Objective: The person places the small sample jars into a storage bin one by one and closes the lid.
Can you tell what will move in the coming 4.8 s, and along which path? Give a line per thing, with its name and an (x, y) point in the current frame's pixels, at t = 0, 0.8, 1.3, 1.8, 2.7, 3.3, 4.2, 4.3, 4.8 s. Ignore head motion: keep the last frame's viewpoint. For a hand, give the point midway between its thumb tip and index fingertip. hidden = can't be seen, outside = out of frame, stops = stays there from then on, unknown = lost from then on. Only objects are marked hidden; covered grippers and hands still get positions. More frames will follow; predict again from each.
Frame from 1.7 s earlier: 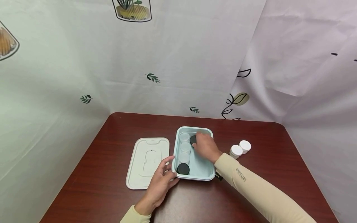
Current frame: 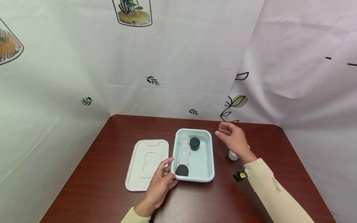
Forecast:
white sample jar: (243, 148) (243, 148) (243, 149) (243, 149) (246, 139) (231, 136) (202, 141) (201, 141) (197, 145)
right hand: (217, 128) (248, 143) (244, 149) (244, 149) (248, 138) (232, 134) (202, 139) (201, 140) (196, 144)

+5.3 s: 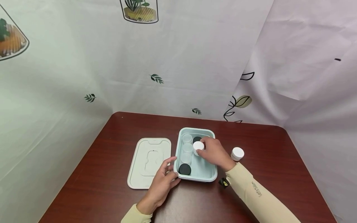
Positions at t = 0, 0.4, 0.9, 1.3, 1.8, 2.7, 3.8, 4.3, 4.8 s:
white sample jar: (238, 154) (238, 154) (238, 154) (238, 154) (238, 154) (238, 154) (237, 155) (236, 152) (231, 143)
right hand: (197, 150) (196, 152) (198, 157) (196, 156) (196, 148) (236, 138) (237, 154) (236, 150) (231, 141)

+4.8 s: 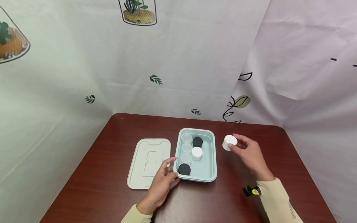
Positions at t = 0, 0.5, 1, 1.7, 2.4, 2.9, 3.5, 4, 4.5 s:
white sample jar: (230, 143) (216, 141) (206, 148) (198, 157) (198, 159) (196, 160) stops
right hand: (229, 141) (215, 140) (205, 148) (194, 159) (195, 160) (194, 162) stops

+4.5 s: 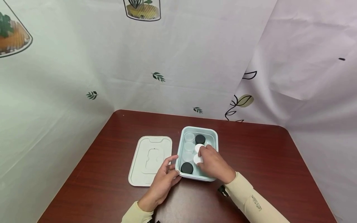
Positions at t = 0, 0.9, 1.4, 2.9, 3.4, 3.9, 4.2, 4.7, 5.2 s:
white storage bin lid: (151, 160) (151, 160) (151, 160) (150, 161) (144, 158) (166, 142) (178, 138) (190, 136) (202, 122)
left hand: (176, 165) (172, 165) (145, 160) (124, 174) (118, 174) (139, 156) (153, 152) (163, 148) (178, 133)
right hand: (197, 163) (195, 156) (172, 163) (163, 176) (158, 174) (183, 154) (198, 139) (209, 125) (225, 123)

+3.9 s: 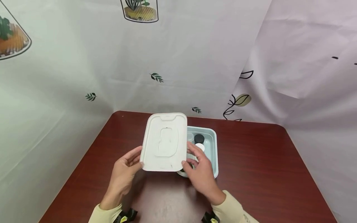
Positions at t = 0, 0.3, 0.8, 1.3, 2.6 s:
white storage bin lid: (165, 142) (177, 138) (189, 135) (201, 122) (198, 148)
left hand: (139, 156) (152, 152) (162, 147) (176, 133) (176, 144)
right hand: (182, 153) (196, 139) (208, 124) (223, 122) (216, 153)

